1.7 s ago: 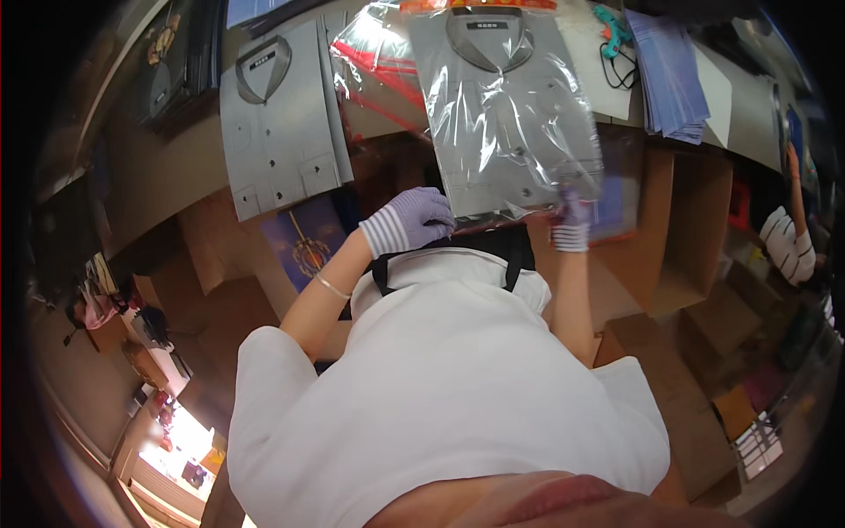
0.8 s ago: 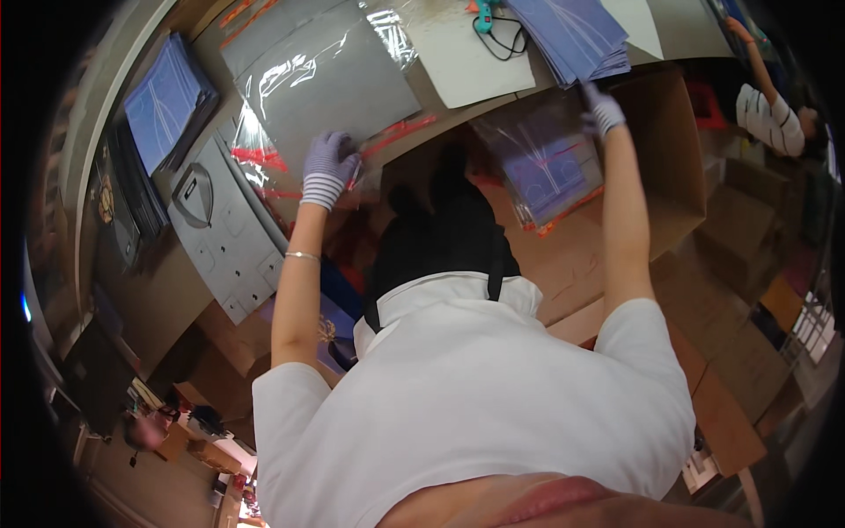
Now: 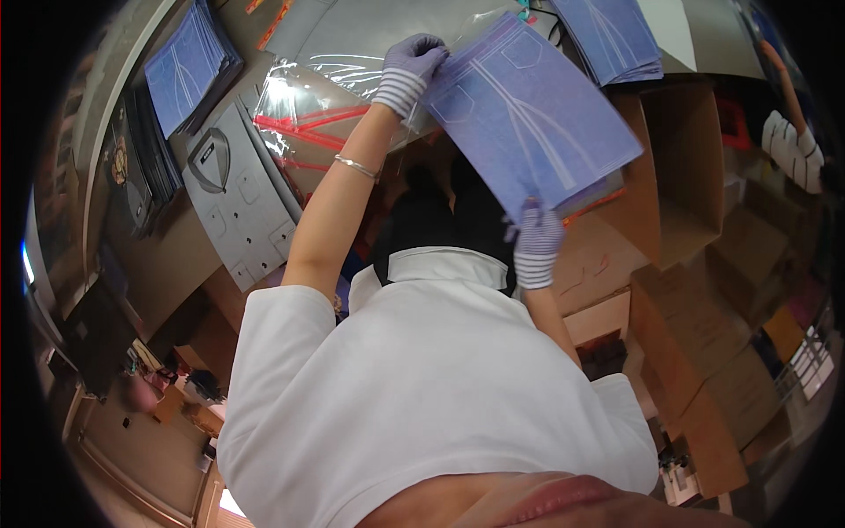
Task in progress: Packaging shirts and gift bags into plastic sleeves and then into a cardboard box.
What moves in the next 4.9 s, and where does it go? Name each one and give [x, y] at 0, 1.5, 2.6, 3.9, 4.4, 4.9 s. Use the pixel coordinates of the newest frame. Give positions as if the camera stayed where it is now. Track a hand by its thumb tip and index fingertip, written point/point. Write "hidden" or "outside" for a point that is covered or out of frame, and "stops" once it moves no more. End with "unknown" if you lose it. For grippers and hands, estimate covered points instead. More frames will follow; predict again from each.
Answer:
gray paper shirt in clear sleeve: [383, 46] [423, 111] [385, 88] [567, 161] [508, 192] [508, 192]
blue paper trousers: [531, 116] [387, 111] [372, 74] hidden hidden hidden
gray paper shirt: [235, 198] [235, 198] [235, 198] [233, 205] [221, 228] [582, 122]
left hand: [445, 50]/[446, 52] [373, 174]/[378, 174] [297, 156]/[323, 131] [270, 169]/[250, 172] [173, 190]/[137, 179] [354, 98]/[353, 94]
right hand: [538, 199]/[529, 203] [468, 169]/[472, 156] [455, 51]/[471, 48] [519, 162]/[519, 153] [329, 238]/[301, 191] [602, 216]/[617, 205]

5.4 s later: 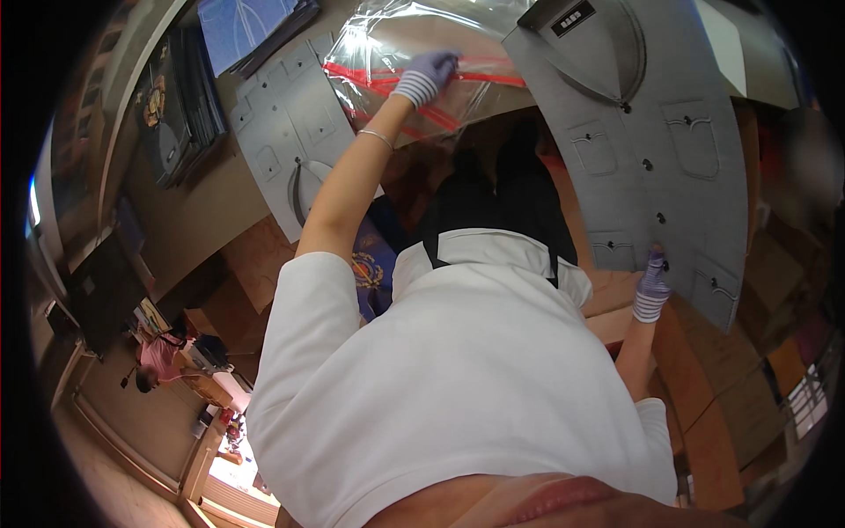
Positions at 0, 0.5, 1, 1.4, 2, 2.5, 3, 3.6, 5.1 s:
gray paper shirt: [644, 158] [574, 129] [547, 184] [549, 143] [553, 137] [556, 113] [537, 110] [547, 91] [473, 34]
clear plastic sleeve with red strip: [429, 40] [426, 28] [439, 36] [444, 38] [436, 42] [481, 34] [503, 27] [545, 86] [469, 35]
blue paper trousers: [682, 46] [682, 46] [682, 46] [682, 46] [682, 46] [682, 46] [682, 46] [682, 46] [697, 66]
left hand: [452, 61]/[452, 59] [388, 14]/[386, 15] [412, 56]/[406, 52] [393, 93]/[391, 85] [382, 97]/[379, 93] [430, 89]/[429, 88] [431, 60]/[424, 64] [482, 183]/[480, 184] [501, 102]/[501, 97]
right hand: [654, 247]/[667, 238] [607, 216]/[612, 203] [640, 238]/[641, 225] [615, 211]/[618, 195] [609, 208]/[607, 200] [583, 189]/[585, 181] [582, 28]/[585, 25] [608, 170]/[606, 169] [741, 98]/[743, 92]

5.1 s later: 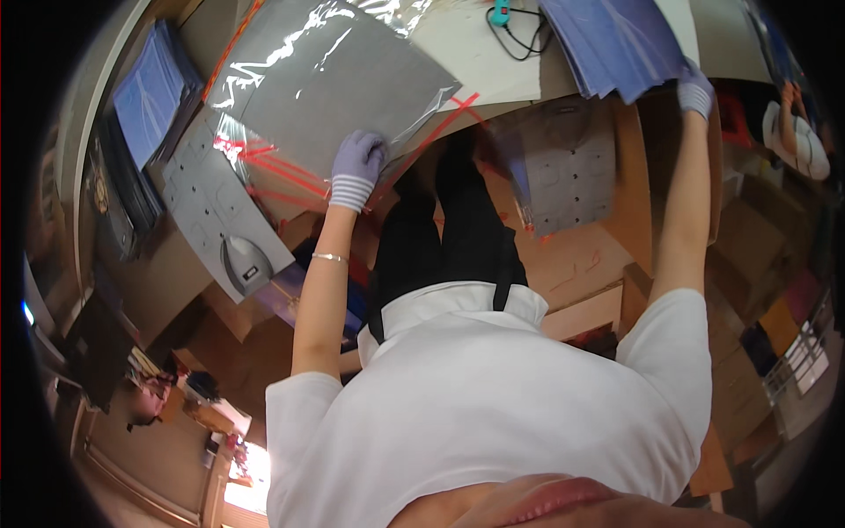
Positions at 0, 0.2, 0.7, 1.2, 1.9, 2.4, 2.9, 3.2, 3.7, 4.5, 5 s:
gray paper shirt: [330, 86] [331, 97] [314, 101] [337, 123] [378, 124] [369, 138] [349, 127] [331, 100] [386, 130] [567, 166] [506, 219]
clear plastic sleeve with red strip: [330, 86] [331, 97] [313, 103] [336, 125] [376, 125] [367, 140] [347, 128] [330, 101] [384, 132] [566, 166] [503, 228]
blue paper trousers: [621, 40] [667, 55] [475, 180] [331, 127] [354, 113] [350, 126] [332, 122] [314, 96] [376, 139] [576, 177] [505, 297]
clear plastic sleeve with red strip: [284, 165] [284, 165] [284, 165] [284, 165] [284, 165] [284, 165] [284, 165] [284, 165] [284, 165] [284, 165] [299, 124]
left hand: [379, 147]/[378, 141] [370, 135]/[372, 133] [379, 114]/[380, 108] [382, 172]/[384, 165] [343, 217]/[354, 211] [330, 219]/[339, 217] [288, 203]/[319, 179] [267, 203]/[282, 178] [268, 199]/[286, 176] [262, 206]/[239, 205] [200, 337]/[194, 338]
right hand: [685, 68]/[688, 60] [721, 139]/[720, 129] [542, 254]/[541, 239] [437, 161]/[427, 142] [361, 221]/[355, 210] [652, 173]/[658, 173] [401, 166]/[393, 163] [415, 77]/[420, 72] [524, 201]/[509, 175] [514, 166]/[515, 162] [455, 124]/[381, 146]

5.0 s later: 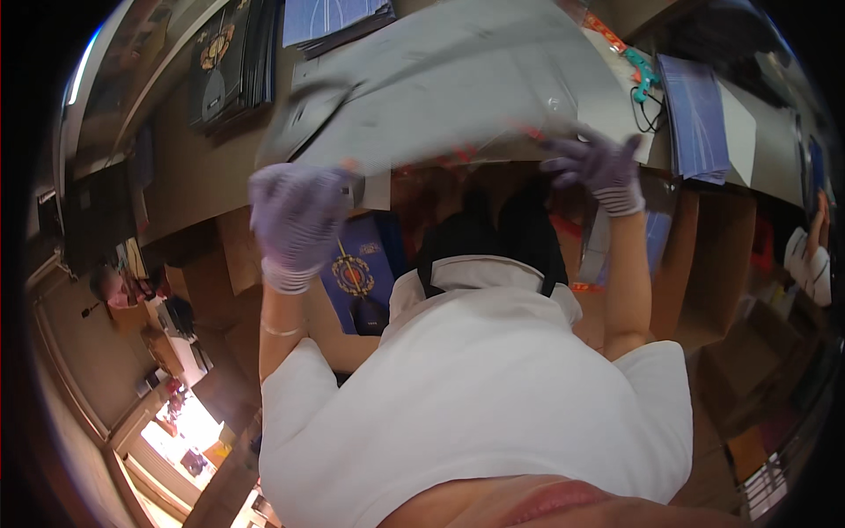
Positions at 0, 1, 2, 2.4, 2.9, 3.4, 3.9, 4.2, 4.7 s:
gray paper shirt: [436, 86] [690, 202] [555, 249] [568, 186] [568, 173] [531, 154] [536, 140] [501, 143] [489, 140]
clear plastic sleeve with red strip: [460, 87] [503, 61] [517, 68] [489, 61] [524, 70] [513, 59] [530, 89] [480, 108] [471, 97]
left hand: [338, 182]/[346, 172] [500, 77]/[498, 78] [501, 53]/[481, 51] [441, 70]/[429, 60] [462, 105]/[462, 99] [467, 87]/[456, 92] [465, 132]/[464, 135] [452, 193]/[451, 198] [398, 132]/[397, 134]
right hand: [643, 143]/[569, 135] [668, 304]/[676, 299] [627, 307]/[629, 296] [604, 251]/[607, 242] [583, 244]/[587, 232] [618, 143]/[618, 145] [608, 136]/[608, 133] [591, 238]/[589, 235] [540, 69]/[540, 60]

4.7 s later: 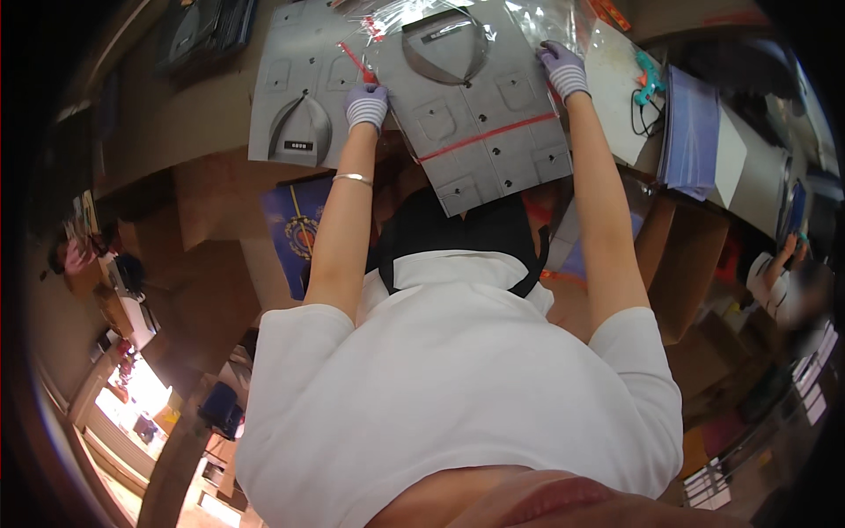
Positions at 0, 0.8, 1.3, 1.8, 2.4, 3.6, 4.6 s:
gray paper shirt: [478, 112] [514, 133] [510, 144] [535, 128] [554, 135] [660, 200] [660, 174]
clear plastic sleeve with red strip: [469, 66] [511, 91] [506, 97] [522, 97] [543, 105] [455, 122] hidden
clear plastic sleeve with red strip: [414, 46] [414, 46] [414, 46] [414, 46] [414, 46] [414, 46] [501, 47]
left hand: [383, 89]/[381, 91] [427, 58]/[424, 58] [428, 53]/[428, 56] [427, 57]/[426, 58] [449, 50]/[453, 54] [427, 165]/[429, 165] [491, 61]/[494, 53]
right hand: [547, 54]/[549, 46] [591, 131]/[597, 119] [583, 209]/[572, 197] [544, 213]/[544, 211] [555, 226]/[559, 218] [612, 290]/[616, 279] [623, 268]/[625, 249]

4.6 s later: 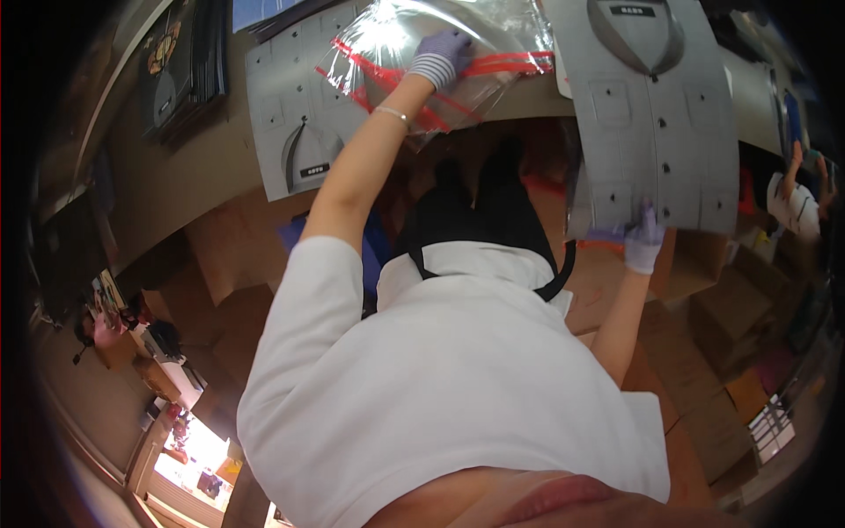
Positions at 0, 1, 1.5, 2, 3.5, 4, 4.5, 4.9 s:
gray paper shirt: [656, 116] [606, 138] [527, 157] [542, 138] [550, 120] [529, 113] [532, 104] [532, 94]
clear plastic sleeve with red strip: [469, 33] [456, 18] [483, 22] [478, 25] [496, 28] [507, 23] [528, 71] [533, 87]
left hand: [464, 50]/[464, 41] outside [452, 28]/[449, 26] [448, 55]/[446, 45] [434, 61]/[431, 58] [434, 52]/[429, 54] [460, 139]/[457, 137] [469, 187]/[469, 182]
right hand: [646, 218]/[643, 198] [614, 225]/[619, 214] [597, 234]/[605, 214] [592, 216]/[590, 199] [556, 192]/[561, 181] [584, 38]/[582, 38] [598, 127]/[598, 123] [612, 164]/[606, 160]

